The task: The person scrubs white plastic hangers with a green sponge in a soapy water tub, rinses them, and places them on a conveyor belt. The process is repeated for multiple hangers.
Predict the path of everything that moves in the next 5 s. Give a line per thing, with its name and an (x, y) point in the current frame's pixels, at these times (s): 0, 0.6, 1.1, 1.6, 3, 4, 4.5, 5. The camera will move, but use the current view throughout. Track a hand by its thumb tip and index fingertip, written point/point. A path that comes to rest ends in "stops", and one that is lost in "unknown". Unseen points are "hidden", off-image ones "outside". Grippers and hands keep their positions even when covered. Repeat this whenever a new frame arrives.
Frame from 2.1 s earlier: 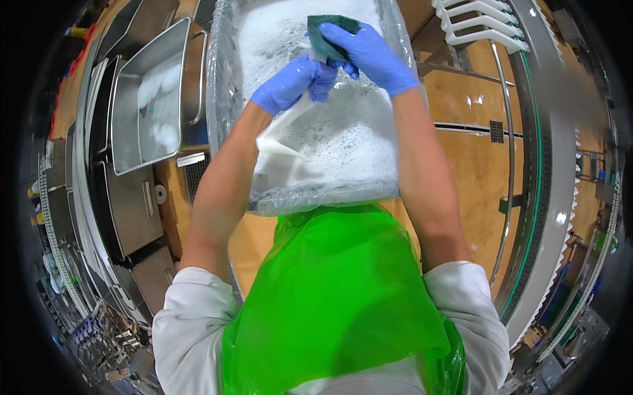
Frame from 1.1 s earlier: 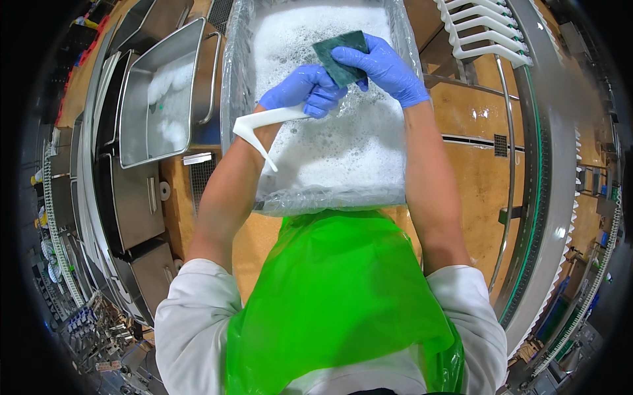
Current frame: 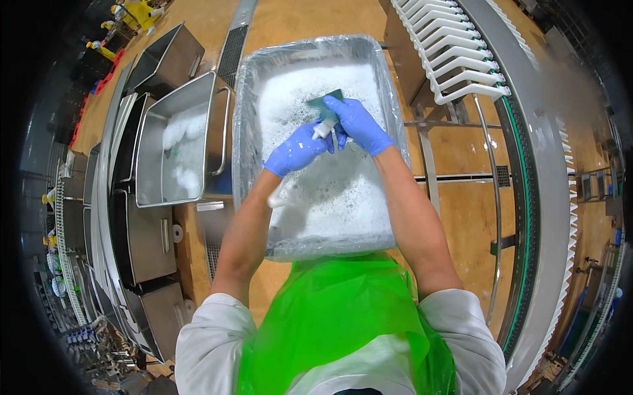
green sponge: (325, 104) (335, 125) (334, 148) (351, 107) (325, 116) (321, 178) (323, 185) (343, 169)
white plastic hanger: (302, 158) (305, 161) (323, 138) (328, 114) (305, 120) (477, 99) (482, 105) (477, 106)
left hand: (331, 136)/(334, 139) (328, 137)/(320, 124) (324, 144)/(321, 132) (332, 121)/(334, 115) (269, 88)/(287, 84) (501, 104)/(508, 92) (476, 120)/(491, 116) (296, 157)/(290, 144)
right hand: (331, 100)/(325, 117) (323, 130)/(334, 134) (339, 150)/(338, 147) (337, 105)/(337, 105) (324, 116)/(328, 115) (327, 190)/(329, 181) (332, 190)/(334, 186) (349, 176)/(350, 175)

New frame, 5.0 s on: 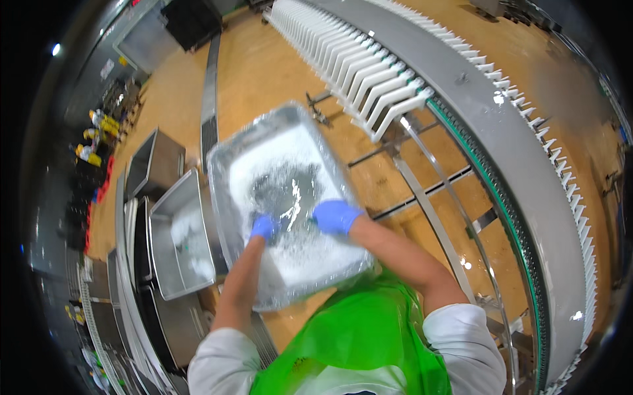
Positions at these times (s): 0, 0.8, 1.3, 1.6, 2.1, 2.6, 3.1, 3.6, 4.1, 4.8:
green sponge: (313, 219) (329, 263) (352, 246) (317, 215) (309, 174) (308, 193) (292, 200) (269, 216) (277, 234) (282, 219)
white plastic hanger: hidden hidden (313, 211) (270, 184) (278, 194) (288, 205) (271, 206) (263, 221) (244, 225) (295, 229)
plastic-lined wash tub: (289, 205) (287, 215) (302, 218) stops
left hand: (280, 222)/(273, 213) (308, 224)/(298, 225) (312, 222)/(304, 219) (275, 203)/(274, 201) (301, 202)/(301, 201) (293, 205)/(287, 198) (237, 190)/(242, 192) (225, 189)/(243, 194) (200, 211)/(229, 213) (265, 185)/(283, 183)
right hand: (319, 224)/(321, 222) (335, 269)/(343, 265) (348, 246)/(356, 244) (313, 218)/(318, 214) (303, 171)/(300, 181) (296, 196)/(301, 200) (280, 197)/(277, 200) (260, 219)/(269, 230) (268, 238)/(277, 242) (276, 222)/(281, 217)

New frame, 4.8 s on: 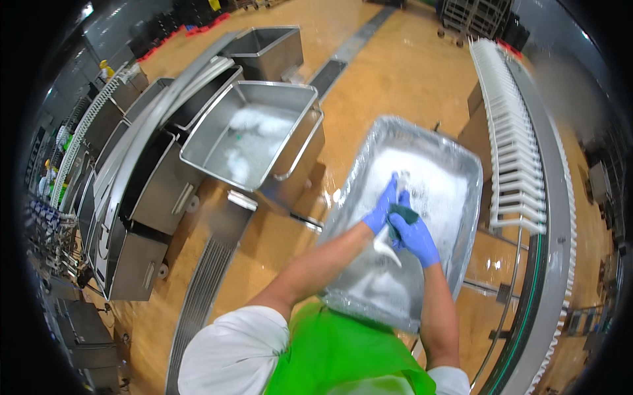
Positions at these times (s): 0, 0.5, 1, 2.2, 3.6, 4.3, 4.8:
green sponge: (402, 217) (422, 219) (399, 187) (439, 209) stops
white plastic hanger: (386, 227) (403, 229) hidden (407, 213) (403, 234) (414, 214) (418, 205)
left hand: (401, 175)/(413, 188) (415, 197)/(410, 202) (403, 178)/(421, 183) (428, 201)/(425, 203) (430, 212)/(428, 213) (430, 219)/(420, 223) (426, 229)/(421, 226)
right hand: (400, 216)/(397, 213) (422, 217)/(424, 219) (397, 199)/(410, 180) (442, 202)/(436, 201) (440, 205)/(438, 203) (440, 204)/(436, 204) (433, 209)/(432, 211)

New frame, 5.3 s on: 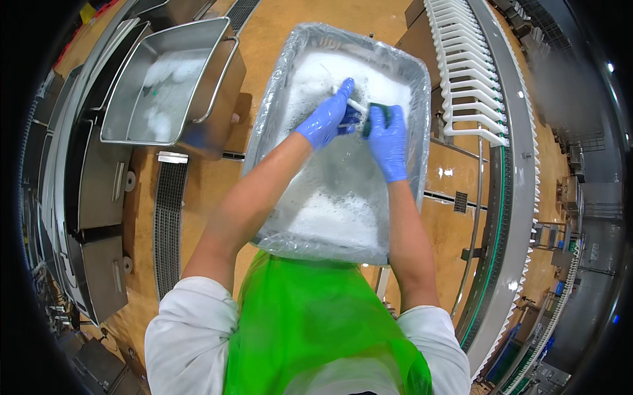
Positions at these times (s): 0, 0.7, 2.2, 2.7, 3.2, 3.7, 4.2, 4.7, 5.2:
green sponge: (377, 118) (358, 116) (355, 114) (365, 119) (368, 137) (372, 125) (368, 125) (361, 128) (327, 118)
white plastic hanger: (355, 105) (337, 80) (313, 105) (320, 153) (349, 135) (347, 127) (349, 126) (331, 137) (308, 106)
left hand: (353, 87)/(358, 97) (314, 55)/(329, 84) (289, 78)/(289, 86) (342, 145)/(349, 144) (355, 126)/(353, 140) (353, 116)/(346, 133) (358, 132)/(352, 133) (350, 135)/(345, 134) (298, 78)/(312, 75)
right hand: (373, 109)/(376, 117) (353, 113)/(352, 114) (357, 105)/(346, 110) (362, 117)/(358, 125) (366, 130)/(366, 127) (367, 111)/(362, 111) (376, 103)/(369, 115) (363, 106)/(360, 124) (324, 130)/(338, 101)

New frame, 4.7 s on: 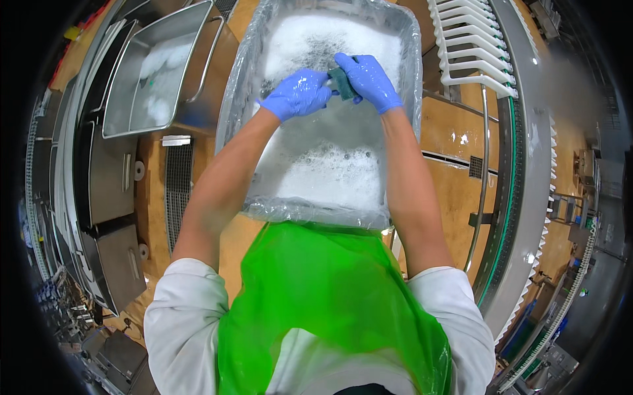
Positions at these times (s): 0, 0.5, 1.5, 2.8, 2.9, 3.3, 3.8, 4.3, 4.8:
green sponge: (343, 82) (302, 74) (348, 146) (306, 112) (307, 107) (317, 130) (276, 137) (346, 152) (356, 136)
white plastic hanger: (312, 95) (280, 65) (293, 74) (316, 97) (314, 95) (307, 112) (317, 105) (315, 109) (339, 102)
left hand: (330, 89)/(329, 91) (265, 39)/(282, 35) (290, 3)/(308, 38) (320, 38)/(326, 66) (329, 40)/(330, 67) (340, 44)/(335, 67) (347, 56)/(343, 74) (339, 84)/(329, 94) (359, 96)/(356, 103)
right hand: (341, 58)/(343, 78) (299, 87)/(312, 56) (337, 149)/(348, 144) (299, 107)/(309, 107) (296, 110)/(315, 107) (310, 123)/(328, 118) (278, 126)/(289, 114) (356, 134)/(358, 135) (362, 94)/(363, 94)

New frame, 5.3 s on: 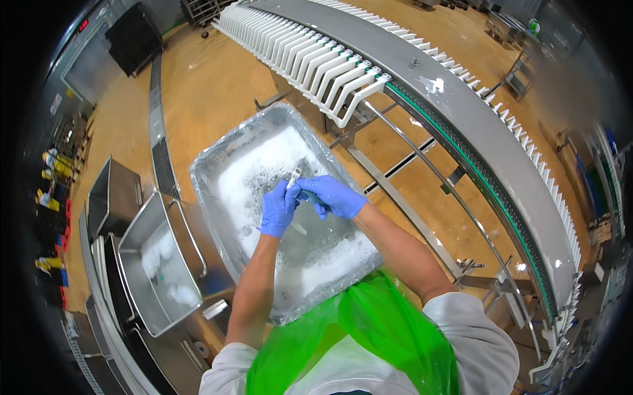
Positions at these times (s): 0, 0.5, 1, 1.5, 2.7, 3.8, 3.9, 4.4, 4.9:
green sponge: (313, 198) hidden hidden hidden hidden hidden hidden (267, 193) (277, 215)
white plastic hanger: (292, 197) (290, 160) (367, 92) (370, 103) stops
left hand: (297, 183)/(296, 194) (300, 163)/(292, 148) (381, 91)/(388, 78) (366, 116)/(373, 108) (309, 227)/(300, 219) (295, 219)/(289, 212) (299, 219)/(293, 210) (249, 190)/(257, 183) (224, 189)/(235, 191)
right hand: (301, 182)/(305, 198) (333, 232)/(331, 230) (317, 234)/(319, 233) (320, 232)/(322, 231) (388, 89)/(388, 84) (284, 191)/(286, 185) (298, 200)/(300, 193) (264, 201)/(264, 182) (273, 217)/(281, 217)

